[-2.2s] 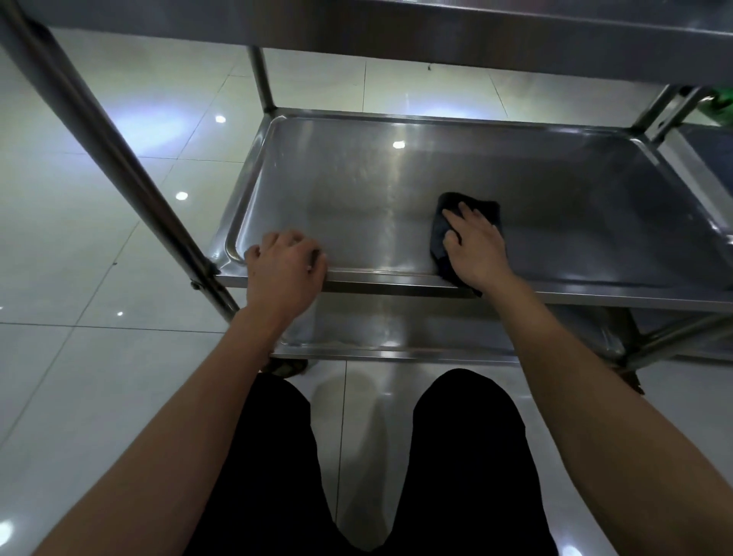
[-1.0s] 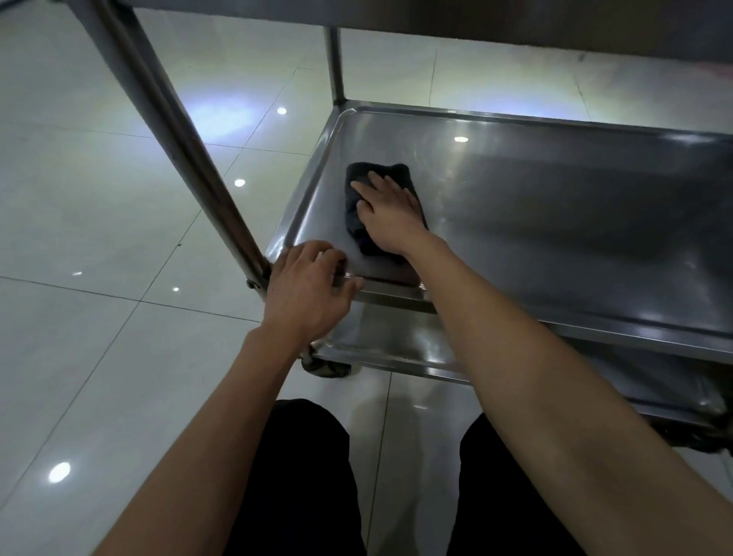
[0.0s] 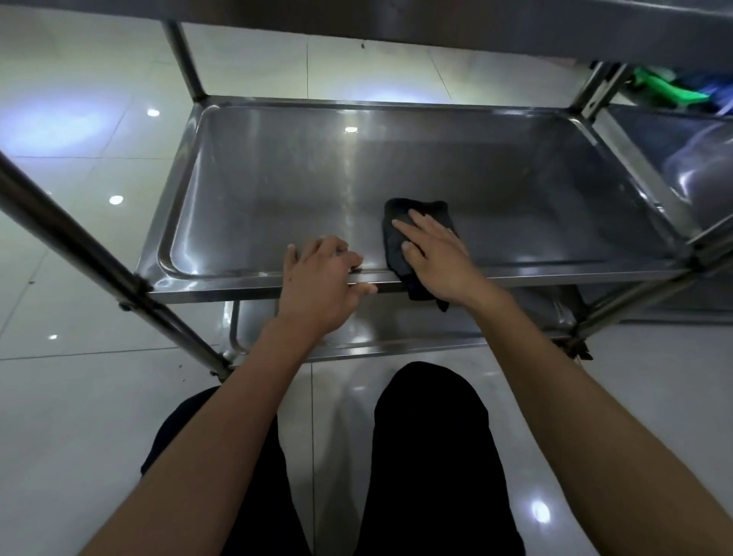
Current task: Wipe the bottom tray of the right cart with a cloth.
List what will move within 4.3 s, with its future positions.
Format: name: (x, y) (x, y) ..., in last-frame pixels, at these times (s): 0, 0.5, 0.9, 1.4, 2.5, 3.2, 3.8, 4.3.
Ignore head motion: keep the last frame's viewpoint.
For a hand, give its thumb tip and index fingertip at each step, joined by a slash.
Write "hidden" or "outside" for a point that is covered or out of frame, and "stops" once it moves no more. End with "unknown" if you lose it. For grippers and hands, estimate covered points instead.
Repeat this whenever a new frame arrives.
dark folded cloth: (419, 245) (392, 247) (388, 247) (459, 236) (585, 223) (396, 204) (396, 198) (511, 193)
left hand: (375, 285)/(359, 264) (343, 280)/(329, 262) (351, 280)/(340, 262) (406, 257)/(398, 249) (508, 254)/(499, 258) (376, 250)/(369, 247) (369, 255)/(367, 246) (485, 247)/(476, 239)
right hand: (408, 239)/(397, 219) (380, 242)/(371, 220) (367, 246)/(371, 221) (446, 232)/(439, 212) (577, 213)/(569, 195) (379, 202)/(367, 179) (381, 190)/(369, 173) (500, 180)/(492, 167)

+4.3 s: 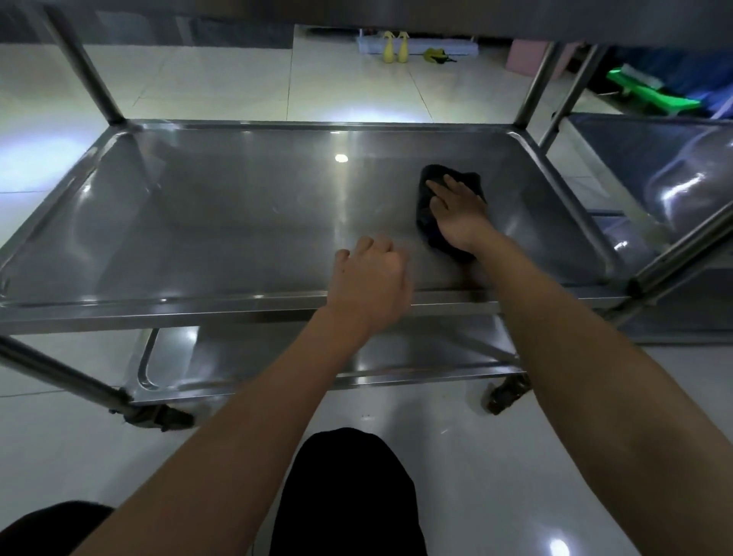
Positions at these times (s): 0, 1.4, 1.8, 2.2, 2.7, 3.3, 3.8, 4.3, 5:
dark folded cloth: (450, 210) (537, 279) (499, 282) (395, 273) (299, 271) (207, 296) (141, 424) (195, 363) (186, 356)
left hand: (403, 273)/(398, 264) (467, 307)/(440, 279) (363, 312)/(362, 279) (298, 312)/(285, 285) (226, 320)/(220, 291) (110, 348)/(114, 323) (85, 400)/(96, 384) (138, 410)/(143, 391) (140, 418)/(143, 402)
right hand: (434, 196)/(429, 183) (525, 269)/(524, 249) (480, 271)/(482, 251) (375, 272)/(378, 246) (268, 274)/(274, 247) (171, 317)/(178, 282) (131, 424)/(130, 393) (178, 361)/(189, 339) (175, 363)/(173, 339)

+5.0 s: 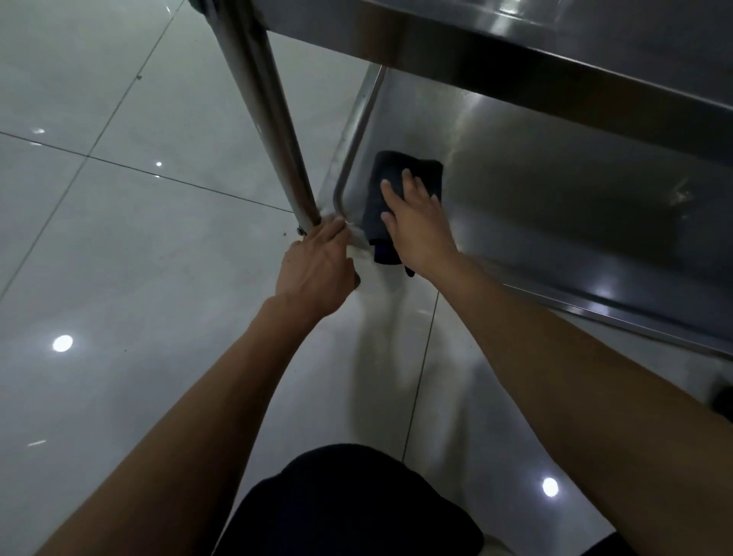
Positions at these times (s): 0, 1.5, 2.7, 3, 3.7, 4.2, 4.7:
dark folded cloth: (402, 205) (639, 270) (389, 160) (429, 168) (588, 216) (625, 251) (629, 298)
left hand: (347, 265)/(348, 245) (470, 273)/(466, 257) (392, 233)/(372, 229) (395, 233)/(371, 231) (538, 293)/(528, 279) (564, 313)/(554, 297) (561, 316)/(552, 296)
right hand: (390, 210)/(390, 175) (631, 279)/(630, 245) (376, 162)/(364, 135) (418, 170)/(409, 142) (580, 213)/(575, 187) (615, 253)/(613, 222) (619, 305)/(614, 274)

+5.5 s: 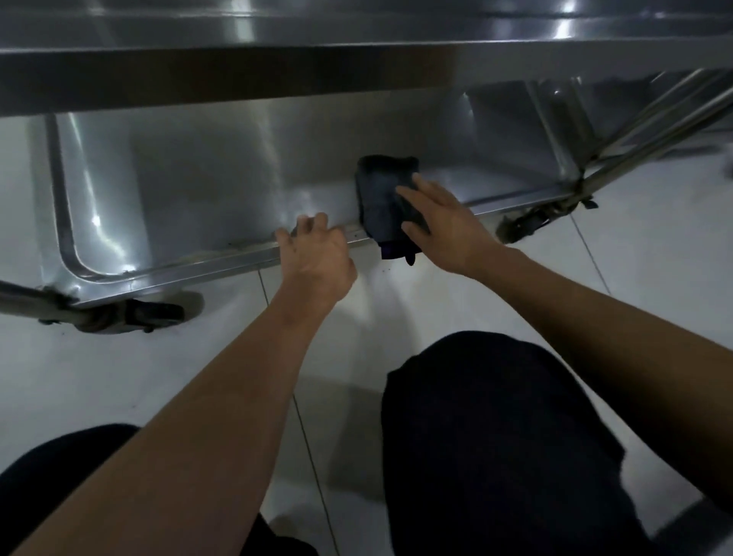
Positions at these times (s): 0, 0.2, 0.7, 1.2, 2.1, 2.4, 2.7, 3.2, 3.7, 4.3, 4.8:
dark folded cloth: (388, 205) (392, 203) (436, 190) (543, 169) (407, 152) (347, 152) (364, 148) (493, 134) (541, 146) (491, 181) (353, 187)
left hand: (342, 257)/(337, 235) (340, 259)/(338, 234) (388, 242)/(381, 220) (476, 216)/(470, 198) (346, 204)/(337, 193) (334, 211)/(326, 200) (350, 205)/(339, 197) (463, 198)/(438, 186) (478, 215)/(470, 189) (414, 219)/(411, 197) (303, 226)/(302, 218)
right hand: (407, 222)/(404, 186) (374, 206)/(374, 175) (419, 197)/(412, 171) (531, 167)/(528, 146) (390, 157)/(378, 128) (328, 160)/(312, 130) (348, 152)/(333, 122) (480, 129)/(475, 105) (528, 140)/(525, 117) (476, 185)/(473, 160) (333, 205)/(324, 168)

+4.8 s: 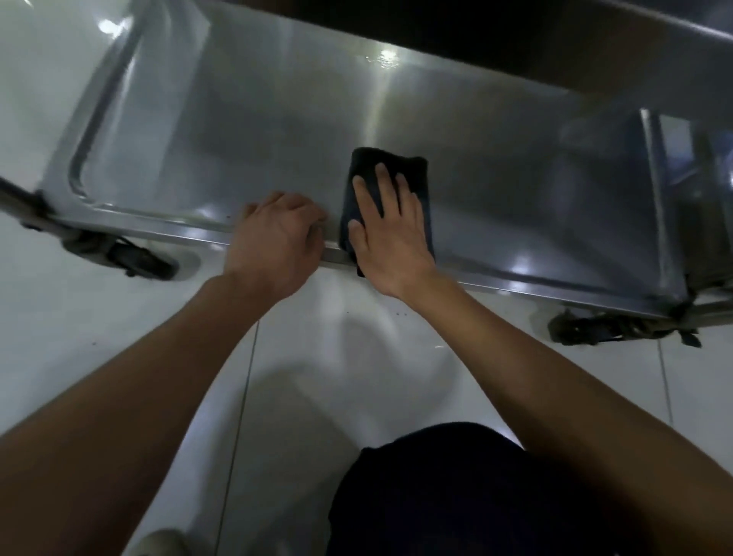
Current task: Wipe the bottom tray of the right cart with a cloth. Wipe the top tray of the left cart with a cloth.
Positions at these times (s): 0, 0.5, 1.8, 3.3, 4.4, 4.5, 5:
dark folded cloth: (387, 207) (270, 224) hidden hidden hidden hidden hidden
left hand: (311, 228)/(316, 221) (175, 209)/(187, 195) unknown
right hand: (356, 218)/(365, 176) (245, 261)/(236, 199) unknown

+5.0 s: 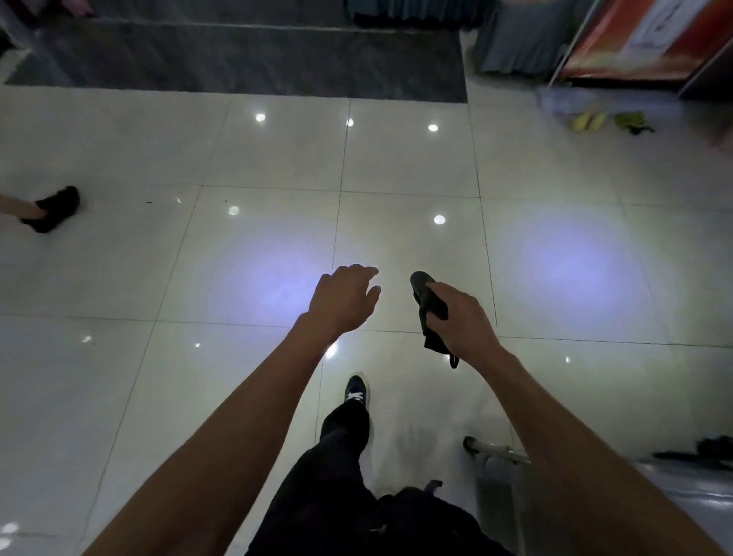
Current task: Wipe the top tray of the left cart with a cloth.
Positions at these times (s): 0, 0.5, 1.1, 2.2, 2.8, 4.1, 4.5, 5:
dark folded cloth: (432, 313) (551, 272) (730, 270) outside outside (703, 474) (694, 477) (712, 491)
left hand: (376, 285)/(374, 268) (517, 226)/(518, 218) (704, 216)/(707, 214) outside outside (715, 450)/(717, 464) (703, 451)/(706, 462) (708, 451)/(707, 464)
right hand: (434, 317)/(425, 296) (552, 274)/(556, 253) (731, 272)/outside outside outside (707, 474)/(715, 494) (697, 471)/(703, 490) (715, 486)/(729, 506)

